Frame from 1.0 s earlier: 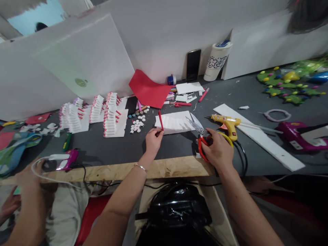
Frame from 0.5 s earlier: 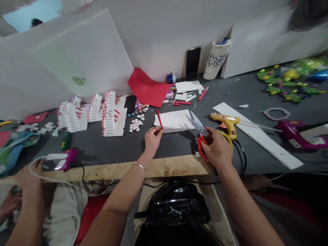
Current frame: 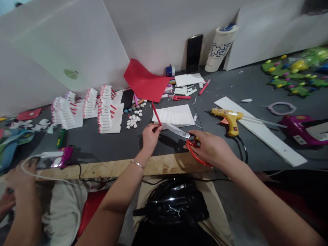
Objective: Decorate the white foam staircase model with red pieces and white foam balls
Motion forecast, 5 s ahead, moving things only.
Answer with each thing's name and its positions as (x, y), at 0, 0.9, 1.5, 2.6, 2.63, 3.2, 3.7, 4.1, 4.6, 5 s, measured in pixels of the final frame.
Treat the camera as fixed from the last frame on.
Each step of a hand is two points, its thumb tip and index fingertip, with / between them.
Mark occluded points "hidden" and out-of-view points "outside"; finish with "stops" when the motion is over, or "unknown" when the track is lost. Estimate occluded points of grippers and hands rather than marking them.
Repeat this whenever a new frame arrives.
scissors with red and yellow handles: (189, 137) (185, 136) (185, 135) (186, 146) (186, 146) (190, 150) (194, 148) (199, 140) (204, 112) (203, 112)
long red strip: (156, 113) (156, 115) (156, 115) (173, 113) (173, 113) (179, 116) (191, 114) (196, 103) (202, 87) (202, 87)
left hand: (160, 127)/(162, 128) (160, 128)/(162, 128) (159, 128)/(162, 127) (160, 131)/(161, 132) (161, 131)/(161, 133) (165, 136)/(163, 139) (176, 133)/(173, 136) (180, 126)/(178, 129) (156, 129)/(158, 130) (159, 128)/(160, 129)
right hand: (187, 144)/(188, 135) (185, 142)/(186, 133) (184, 141)/(185, 133) (183, 155)/(180, 148) (184, 155)/(180, 149) (188, 161)/(185, 150) (188, 154)/(189, 148) (192, 144)/(195, 141) (202, 119)/(206, 109) (200, 120)/(205, 115)

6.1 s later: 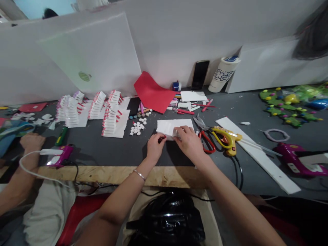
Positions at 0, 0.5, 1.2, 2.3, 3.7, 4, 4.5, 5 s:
scissors with red and yellow handles: (207, 129) (207, 129) (205, 129) (204, 164) (205, 126) (201, 123) stops
small red piece: (162, 138) (162, 137) (167, 145) (179, 147) (160, 141) (162, 140) (162, 138) (165, 134)
left hand: (164, 139)/(166, 139) (164, 139)/(165, 139) (168, 148)/(164, 148) (182, 150)/(178, 153) (164, 144)/(163, 143) (163, 141)/(166, 140) (164, 139)/(165, 137) (166, 136)/(167, 137)
right hand: (176, 137)/(174, 130) (177, 136)/(174, 130) (208, 139)/(209, 133) (199, 178)/(201, 164) (204, 134)/(207, 125) (203, 130)/(203, 123) (183, 137)/(185, 131) (181, 135)/(185, 128)

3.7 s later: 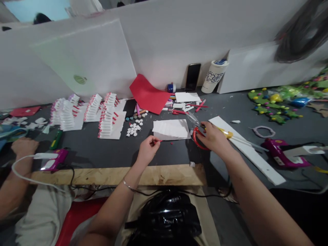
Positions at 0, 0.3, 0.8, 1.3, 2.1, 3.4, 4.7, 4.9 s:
small red piece: (156, 141) (158, 140) (158, 138) (161, 135) stops
left hand: (160, 143)/(159, 143) (160, 141)/(162, 140) (161, 139)/(161, 137) (162, 137)/(164, 137) (162, 134)/(162, 134) (159, 133)/(160, 134) stops
right hand: (198, 133)/(200, 124) (197, 129)/(197, 123) (178, 137)/(181, 130) (177, 135)/(181, 128) (177, 135)/(180, 128) (177, 135)/(180, 128) (161, 130)/(161, 124) (162, 130)/(161, 124)

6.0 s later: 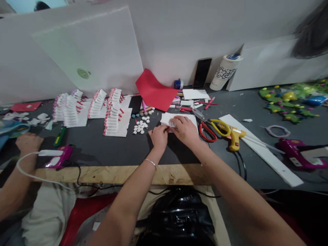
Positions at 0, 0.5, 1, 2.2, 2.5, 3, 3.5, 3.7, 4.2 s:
white foam staircase model: (178, 123) (178, 123) (178, 123) (178, 122) (178, 123) (176, 126) (171, 128) stops
small red piece: (168, 129) (168, 129) (168, 129) (168, 129) (168, 136) stops
left hand: (166, 129)/(168, 129) (167, 129)/(168, 128) (167, 129)/(168, 130) (167, 129)/(168, 130) (165, 134)/(165, 130) (161, 139)/(163, 138) (157, 143)/(160, 142) stops
right hand: (173, 128)/(170, 122) (173, 128)/(170, 122) (173, 128)/(170, 122) (173, 127)/(170, 121) (187, 136)/(184, 129) (199, 154)/(196, 150) (209, 118)/(207, 119) (213, 105)/(211, 104) (212, 103)/(211, 105)

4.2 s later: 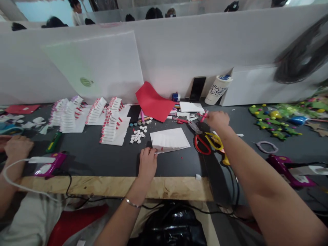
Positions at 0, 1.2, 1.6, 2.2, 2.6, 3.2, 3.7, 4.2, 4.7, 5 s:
scissors with red and yellow handles: (199, 133) (199, 133) (202, 135) (207, 132) (214, 145) (217, 163) (211, 161) (216, 148) (207, 144) (207, 144)
long red strip: (204, 116) (171, 178) (169, 171) (174, 168) (188, 166) (194, 170) (188, 165) (180, 153) stops
left hand: (154, 155)/(157, 152) (171, 166)/(169, 167) (173, 159)/(173, 161) (175, 161)/(173, 160) (177, 166)/(178, 163) (178, 169)/(179, 166) (172, 171)/(173, 172) (171, 164)/(171, 164) (174, 161)/(175, 161) (166, 157)/(167, 155)
right hand: (207, 117)/(207, 118) (200, 158)/(198, 157) (205, 145)/(206, 144) (207, 141)/(208, 130) (207, 156)/(208, 143) (202, 172)/(206, 159) (202, 172)/(207, 160) (210, 156)/(213, 147) (185, 157)/(183, 151) (179, 155)/(178, 155)

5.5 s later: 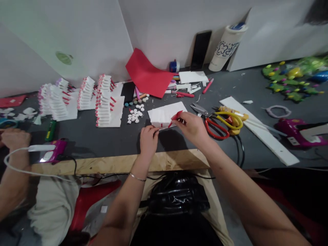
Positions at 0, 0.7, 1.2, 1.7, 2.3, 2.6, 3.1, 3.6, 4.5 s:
left hand: (157, 132)/(161, 130) (157, 132)/(161, 130) (158, 133)/(161, 131) (159, 133)/(162, 131) (159, 132)/(162, 130) (159, 132)/(162, 130) (164, 133)/(167, 133) (170, 130)/(172, 127) (166, 136)/(168, 134)

